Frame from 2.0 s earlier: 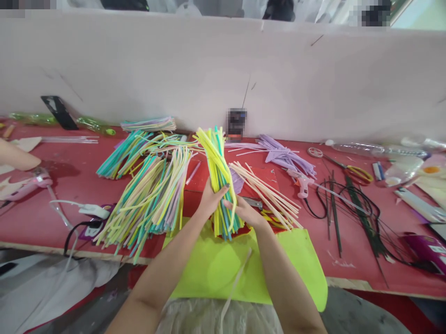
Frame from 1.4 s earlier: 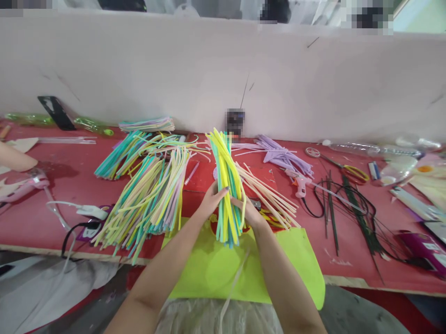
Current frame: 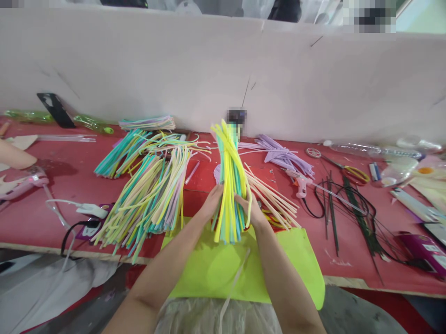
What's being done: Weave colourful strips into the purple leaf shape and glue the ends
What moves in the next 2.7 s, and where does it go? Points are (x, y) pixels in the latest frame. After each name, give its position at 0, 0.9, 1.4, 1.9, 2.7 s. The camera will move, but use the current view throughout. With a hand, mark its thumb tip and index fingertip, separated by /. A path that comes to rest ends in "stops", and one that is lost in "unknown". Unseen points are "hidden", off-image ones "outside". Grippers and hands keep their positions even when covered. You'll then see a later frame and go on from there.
bundle of multicoloured pipe cleaners: (231, 184) (239, 171) (242, 179) (246, 176) (258, 173)
left hand: (225, 183)/(227, 181) (240, 180)/(238, 164) (232, 174)/(232, 163) (234, 179)/(236, 173) (248, 189)/(253, 187)
right hand: (233, 195)/(229, 184) (239, 174)/(235, 165) (252, 168)/(242, 169) (249, 175)/(252, 164) (264, 170)/(248, 170)

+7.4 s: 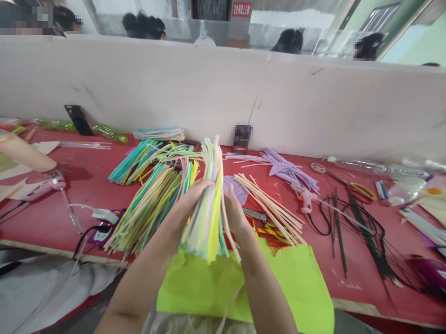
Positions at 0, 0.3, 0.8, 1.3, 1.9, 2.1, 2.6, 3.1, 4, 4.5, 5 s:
bundle of multicoloured pipe cleaners: (210, 199) (220, 209) (212, 214) (208, 218) (196, 221) (187, 224) (184, 224) (187, 225) (183, 224) stops
bunch of cream pipe cleaners: hidden hidden hidden hidden hidden hidden hidden hidden (163, 201) (171, 205) (175, 207)
left hand: (213, 184)/(218, 185) (223, 190)/(225, 190) (146, 197)/(147, 193) (149, 198)/(148, 197) (143, 199)/(142, 201) (142, 197)/(143, 198) (144, 197)/(146, 199) (146, 198)/(145, 198) (161, 208)/(166, 202) (151, 194)/(157, 190) (157, 186)/(157, 187)
right hand: (227, 185)/(207, 191) (220, 198)/(210, 197) (209, 208)/(206, 210) (201, 213)/(202, 212) (193, 216)/(190, 215) (185, 217)/(178, 212) (179, 221)/(177, 211) (184, 217)/(181, 210) (162, 195)/(167, 206) (163, 199)/(169, 206) (173, 194)/(174, 197)

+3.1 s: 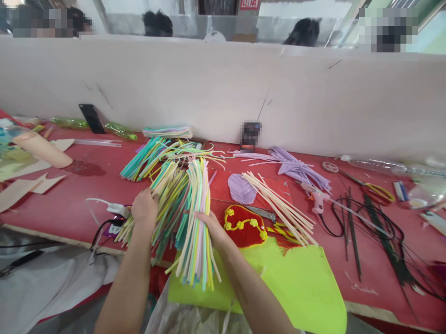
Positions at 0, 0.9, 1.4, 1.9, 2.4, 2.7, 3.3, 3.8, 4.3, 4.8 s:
bunch of cream pipe cleaners: hidden (173, 197) (181, 201) (185, 203) (179, 207) (185, 202) (211, 193) (199, 206) stops
left hand: (156, 194)/(155, 194) (171, 204)/(175, 198) (161, 190)/(166, 186) (167, 182)/(166, 184) (160, 177)/(161, 176) (176, 184)/(178, 183) (169, 201)/(176, 192) (157, 189)/(158, 189) (165, 188)/(166, 186) (167, 189)/(165, 193)
right hand: (195, 213)/(190, 206) (172, 191)/(177, 202) (173, 195)/(179, 202) (184, 190)/(184, 194) (183, 190)/(182, 195) (185, 189)/(185, 186) (217, 186)/(208, 195) (210, 183)/(204, 192) (206, 184)/(200, 191) (205, 183)/(199, 192)

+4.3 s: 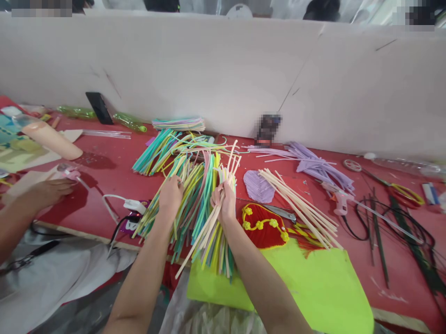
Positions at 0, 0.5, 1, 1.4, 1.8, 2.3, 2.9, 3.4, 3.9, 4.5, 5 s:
bunch of cream pipe cleaners: (218, 204) (217, 203) (218, 203) (217, 204) (205, 203) (206, 202) (206, 202) (207, 201) (214, 194) (224, 195) (221, 197)
left hand: (179, 184)/(180, 181) (181, 185)/(179, 189) (183, 186)/(181, 189) (181, 184)/(178, 183) (190, 186)/(191, 184) (198, 195)/(200, 192) (195, 197)/(194, 196) (197, 197)/(196, 196) (198, 196)/(194, 203) (181, 191)/(184, 189) (182, 191)/(181, 192)
right hand: (226, 181)/(220, 189) (225, 181)/(219, 190) (225, 180)/(218, 189) (225, 180)/(217, 190) (207, 184)/(201, 187) (209, 183)/(206, 191) (207, 187)/(205, 189) (207, 187)/(204, 187) (216, 182)/(213, 194) (231, 182)/(226, 190) (226, 182)/(222, 190)

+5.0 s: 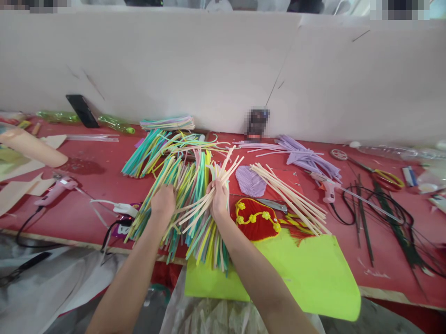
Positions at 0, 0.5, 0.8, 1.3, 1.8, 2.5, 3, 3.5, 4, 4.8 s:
bunch of cream pipe cleaners: (213, 194) (210, 195) (201, 197) (212, 191) (218, 195) (215, 200) (213, 200) (212, 200) (211, 200) (206, 200)
left hand: (174, 191)/(174, 193) (177, 190)/(177, 191) (180, 189)/(180, 189) (190, 200)/(191, 200) (177, 201)/(178, 194) (168, 195)/(171, 187) (179, 195)/(177, 190) (177, 197)/(181, 194) (181, 197)/(181, 196) (174, 189)/(175, 189)
right hand: (217, 179)/(213, 187) (214, 179)/(211, 187) (200, 182)/(195, 186) (213, 180)/(209, 189) (225, 179)/(221, 189) (218, 179)/(219, 190) (214, 179)/(215, 191) (213, 178)/(214, 191) (212, 178)/(213, 190) (202, 184)/(197, 189)

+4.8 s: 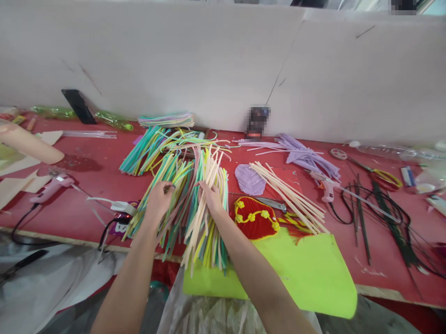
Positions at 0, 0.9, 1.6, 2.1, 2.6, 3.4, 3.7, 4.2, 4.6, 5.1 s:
bunch of cream pipe cleaners: (204, 199) (198, 202) (237, 181) (324, 172) (286, 191) stops
left hand: (172, 186)/(174, 186) (172, 192)/(174, 184) (223, 209)/(221, 202) (221, 215)/(224, 213) (221, 212)/(220, 214) stops
right hand: (201, 182)/(195, 187) (195, 189)/(192, 196) (235, 170)/(232, 184) (308, 165)/(302, 173) (283, 185)/(284, 183) (296, 194)/(289, 195) (301, 193)/(294, 193) (299, 197)/(298, 200) (302, 198)/(299, 198) (308, 182)/(305, 183)

